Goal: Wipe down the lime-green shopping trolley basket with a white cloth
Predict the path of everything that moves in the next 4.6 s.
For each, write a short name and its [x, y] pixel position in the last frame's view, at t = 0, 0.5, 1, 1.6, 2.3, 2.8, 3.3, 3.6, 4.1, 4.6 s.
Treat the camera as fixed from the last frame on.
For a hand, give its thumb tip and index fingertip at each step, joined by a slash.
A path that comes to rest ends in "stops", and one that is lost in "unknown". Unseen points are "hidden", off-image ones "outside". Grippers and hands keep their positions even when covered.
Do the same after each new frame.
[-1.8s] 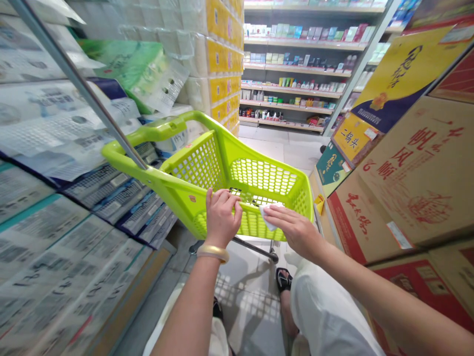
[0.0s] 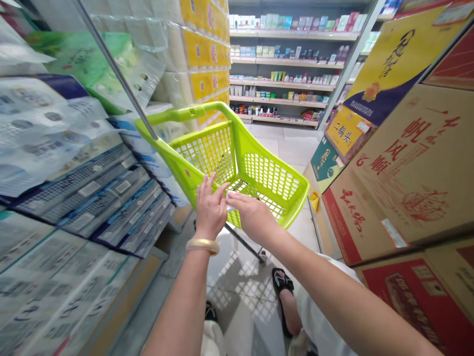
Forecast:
lime-green shopping trolley: [230, 168] [238, 170] [235, 169] [236, 170] [237, 171] [242, 169] [250, 164] [253, 162] [242, 165] [247, 163]
white cloth: [230, 202] [253, 225] [227, 225] [239, 232] [274, 209] [290, 198] [273, 201] [268, 202] [261, 203] [243, 211]
left hand: [222, 196]/[230, 186] [228, 194]/[229, 184] [220, 194]/[212, 179] [218, 195]/[210, 180] [218, 203]/[208, 186] [238, 199]/[221, 182] [227, 191]/[228, 182] [226, 196]/[232, 189] [219, 203]/[224, 195] [222, 203]/[226, 193]
right hand: [239, 208]/[222, 203] [264, 232]/[243, 228] [242, 236]/[221, 236] [250, 236]/[229, 235] [280, 216]/[265, 211] [294, 205]/[280, 198] [280, 210]/[265, 201] [275, 211]/[259, 200] [268, 211]/[253, 201] [253, 220]/[238, 216]

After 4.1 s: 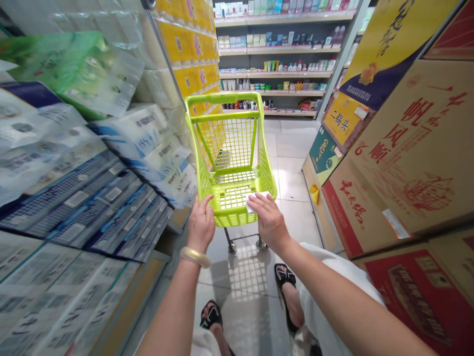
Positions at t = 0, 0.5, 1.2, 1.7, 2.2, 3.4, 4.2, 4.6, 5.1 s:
lime-green shopping trolley: [232, 164] [237, 162] [236, 162] [242, 160] stops
white cloth: [253, 203] [234, 212] [260, 202] [249, 210] [265, 200] [277, 191] [270, 194] [267, 195] [277, 190]
left hand: [210, 205]/[215, 196] [212, 205]/[217, 194] [217, 206]/[222, 195] [231, 206]/[236, 196] [234, 205]/[238, 196] [247, 211]/[243, 192] [245, 216]/[243, 191] stops
right hand: [261, 210]/[244, 201] [245, 221]/[229, 218] [266, 207]/[254, 198] [260, 213]/[243, 204] [275, 206]/[258, 197] [279, 200]/[265, 191] [274, 201]/[260, 193] [271, 202]/[257, 195] [279, 198]/[265, 191]

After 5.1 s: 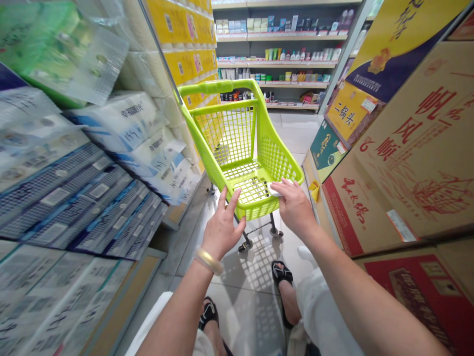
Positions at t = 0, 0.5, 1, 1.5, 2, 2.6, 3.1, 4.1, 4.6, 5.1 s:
white cloth: [276, 189] [279, 187] [283, 188] [281, 185] [276, 190] [255, 203] stops
right hand: [278, 198]/[263, 189] [280, 198]/[266, 189] [285, 197]/[273, 193] [284, 198]/[269, 187] [281, 201]/[265, 188] [271, 209]/[252, 198] [273, 206]/[254, 195] [268, 207]/[250, 196] stops

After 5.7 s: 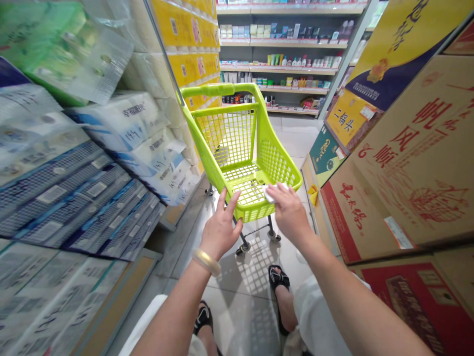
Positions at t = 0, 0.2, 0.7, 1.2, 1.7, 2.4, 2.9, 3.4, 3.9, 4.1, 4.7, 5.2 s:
lime-green shopping trolley: [241, 156] [241, 157] [240, 158] [241, 158] [240, 158] [230, 161] [219, 167] [214, 170] [219, 172] [220, 171] [215, 170] [216, 171]
white cloth: [271, 194] [268, 195] [262, 202] [258, 203] [260, 203] [268, 200] [264, 202] [246, 207] [224, 222] [233, 209] [221, 216] [209, 230]
left hand: [238, 219]/[239, 192] [239, 220]/[239, 192] [238, 220]/[238, 192] [237, 221]/[237, 193] [234, 220]/[235, 193] [207, 211]/[212, 199] [244, 217]/[244, 212] [230, 234]/[223, 246] [197, 220]/[206, 214] [191, 222]/[199, 206] [187, 223]/[199, 207] [187, 225]/[200, 213]
right hand: [277, 204]/[261, 191] [273, 205]/[257, 193] [269, 210]/[253, 199] [267, 212]/[249, 201] [269, 212]/[252, 201] [274, 210]/[256, 200] [271, 208]/[254, 202] [256, 218]/[237, 215] [236, 230]/[215, 229] [241, 221]/[221, 218] [231, 227]/[212, 227] [222, 237]/[202, 239]

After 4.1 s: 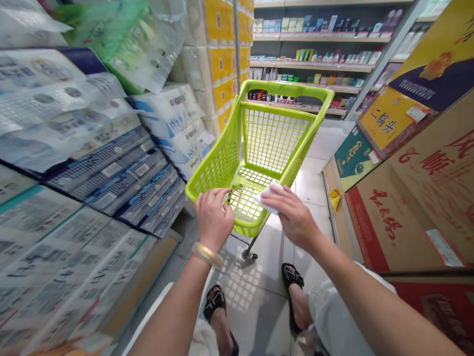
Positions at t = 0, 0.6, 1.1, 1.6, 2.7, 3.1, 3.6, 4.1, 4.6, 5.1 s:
lime-green shopping trolley: [256, 161] [251, 159] [252, 160] [251, 163] [257, 168] [268, 168] [273, 166] stops
white cloth: [269, 198] [257, 203] [246, 214] [247, 216] [270, 193] [268, 198] [285, 192] [268, 204] [251, 221] [251, 221]
left hand: [225, 206]/[233, 192] [222, 206]/[233, 193] [222, 208]/[234, 199] [221, 212]/[232, 209] [205, 214]/[218, 210] [207, 211]/[219, 207] [216, 209]/[227, 206] [219, 207]/[231, 206] stops
right hand: [276, 210]/[258, 205] [265, 214]/[248, 212] [257, 223]/[240, 222] [258, 225]/[239, 224] [272, 210]/[255, 203] [272, 213]/[255, 205] [285, 207]/[269, 196] [276, 218]/[258, 210] [266, 231]/[247, 226] [266, 232]/[246, 228]

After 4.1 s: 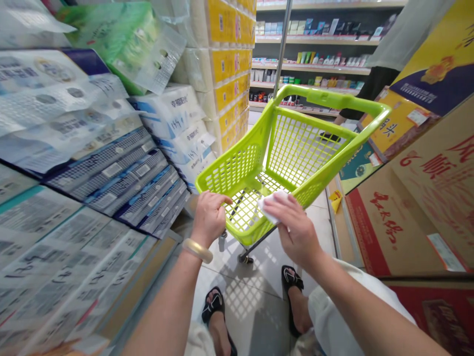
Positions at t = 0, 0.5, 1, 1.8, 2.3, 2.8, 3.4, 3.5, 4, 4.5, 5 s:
white cloth: [270, 206] [252, 223] [252, 223] [262, 215] [256, 222] [270, 209] [297, 187] [282, 198] [272, 204] [285, 193] [294, 184]
left hand: [220, 208]/[232, 207] [220, 207]/[231, 206] [220, 207]/[231, 206] [220, 207]/[231, 206] [221, 206]/[232, 206] [220, 206]/[232, 205] [264, 206]/[268, 194] [272, 213]/[274, 192] [261, 219]/[262, 209] [260, 216]/[257, 208] [259, 216]/[256, 209]
right hand: [277, 220]/[260, 212] [267, 233]/[248, 228] [268, 234]/[247, 230] [275, 226]/[257, 218] [270, 232]/[251, 226] [282, 220]/[264, 211] [299, 202]/[282, 192] [292, 207]/[275, 198] [288, 212]/[270, 203] [292, 204]/[274, 196] [297, 197]/[280, 188]

